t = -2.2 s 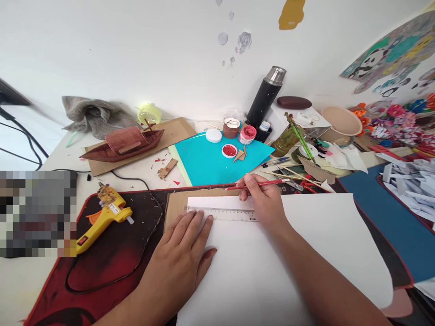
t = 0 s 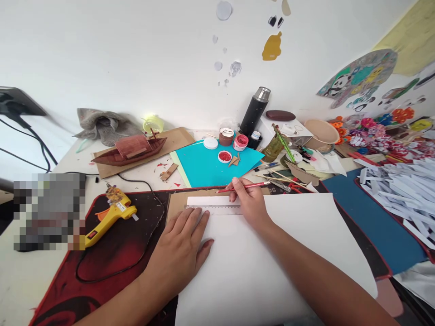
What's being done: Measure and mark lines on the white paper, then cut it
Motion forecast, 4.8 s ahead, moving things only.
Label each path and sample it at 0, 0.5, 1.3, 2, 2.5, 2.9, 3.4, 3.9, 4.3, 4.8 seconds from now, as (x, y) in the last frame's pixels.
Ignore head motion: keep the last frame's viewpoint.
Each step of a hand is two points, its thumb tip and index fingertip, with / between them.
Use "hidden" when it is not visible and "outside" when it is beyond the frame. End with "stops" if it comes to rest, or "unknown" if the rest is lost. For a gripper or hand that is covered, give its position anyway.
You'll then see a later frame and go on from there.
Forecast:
clear plastic ruler: (216, 209) (216, 205) (216, 205) (218, 207) (218, 208) (218, 209) (218, 210) (220, 212) (219, 218) (218, 221)
red pencil: (245, 187) (242, 182) (242, 183) (248, 179) (248, 180) (248, 181) (247, 181) (247, 181) (240, 187) (235, 188)
left hand: (209, 235)/(208, 213) (209, 229)/(209, 209) (212, 228)/(216, 209) (211, 229)/(214, 212) (211, 229)/(215, 212) (211, 229)/(213, 214) (210, 229)/(214, 211) (210, 230)/(213, 214) (209, 230)/(211, 219) (209, 231)/(210, 219)
right hand: (232, 176)/(228, 192) (232, 171)/(227, 186) (230, 172)/(225, 188) (242, 166)/(235, 181) (240, 168)/(234, 184) (240, 168)/(234, 185) (238, 169)/(232, 185) (237, 169)/(232, 186) (229, 178)/(225, 193) (224, 178)/(221, 194)

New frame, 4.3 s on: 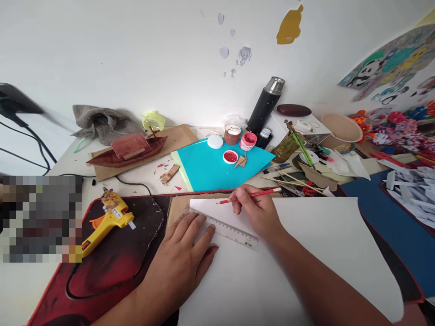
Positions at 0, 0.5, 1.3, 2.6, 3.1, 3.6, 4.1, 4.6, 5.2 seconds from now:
clear plastic ruler: (223, 228) (222, 231) (220, 238) (212, 248) (211, 250) (209, 251) stops
left hand: (213, 243)/(214, 229) (212, 243)/(214, 229) (213, 244)/(214, 229) (209, 239)/(213, 216) stops
right hand: (236, 186)/(230, 202) (230, 186)/(226, 202) (228, 187)/(226, 203) (230, 186)/(226, 204) (230, 188)/(222, 198) (230, 187)/(224, 202) stops

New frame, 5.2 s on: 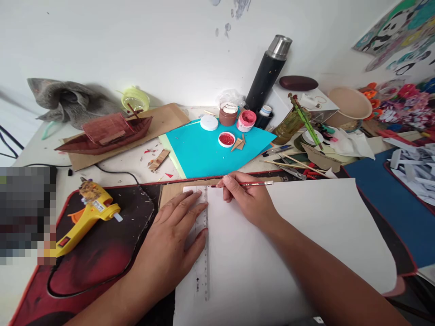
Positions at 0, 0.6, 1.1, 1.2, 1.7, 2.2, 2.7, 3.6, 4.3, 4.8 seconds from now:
right hand: (224, 174)/(219, 190) (223, 174)/(218, 190) (223, 175)/(219, 190) (223, 175)/(219, 190) (222, 175)/(218, 191) (224, 176)/(220, 195) (221, 178)/(220, 198) stops

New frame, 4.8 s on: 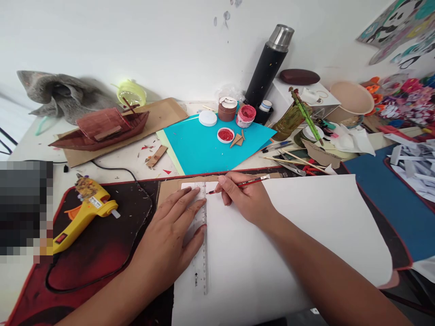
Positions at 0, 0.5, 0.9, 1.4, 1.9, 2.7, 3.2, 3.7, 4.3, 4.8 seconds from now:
clear plastic ruler: (200, 236) (199, 237) (200, 237) (200, 236) (197, 239) (196, 244) (196, 247) stops
left hand: (202, 224)/(207, 203) (201, 224)/(207, 202) (202, 224)/(208, 203) (201, 224)/(207, 203) (199, 227)/(205, 205) (199, 233)/(203, 208) (197, 233)/(203, 211) stops
right hand: (218, 175)/(220, 197) (218, 174)/(219, 196) (218, 175)/(218, 195) (218, 174)/(221, 197) (227, 167)/(221, 187) (227, 166)/(222, 185) (223, 170)/(219, 185) (222, 170)/(219, 191) stops

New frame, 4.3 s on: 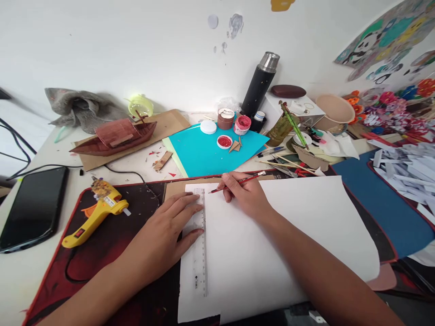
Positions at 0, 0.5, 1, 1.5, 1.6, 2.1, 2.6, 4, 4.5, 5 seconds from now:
clear plastic ruler: (200, 241) (201, 241) (202, 234) stops
left hand: (201, 228)/(205, 209) (203, 228)/(206, 210) (202, 225)/(208, 202) (202, 223)/(209, 199) (202, 223)/(208, 200) (202, 223)/(208, 199) (203, 223)/(208, 199) (203, 223)/(207, 200) (202, 222)/(203, 206) (202, 222)/(203, 203)

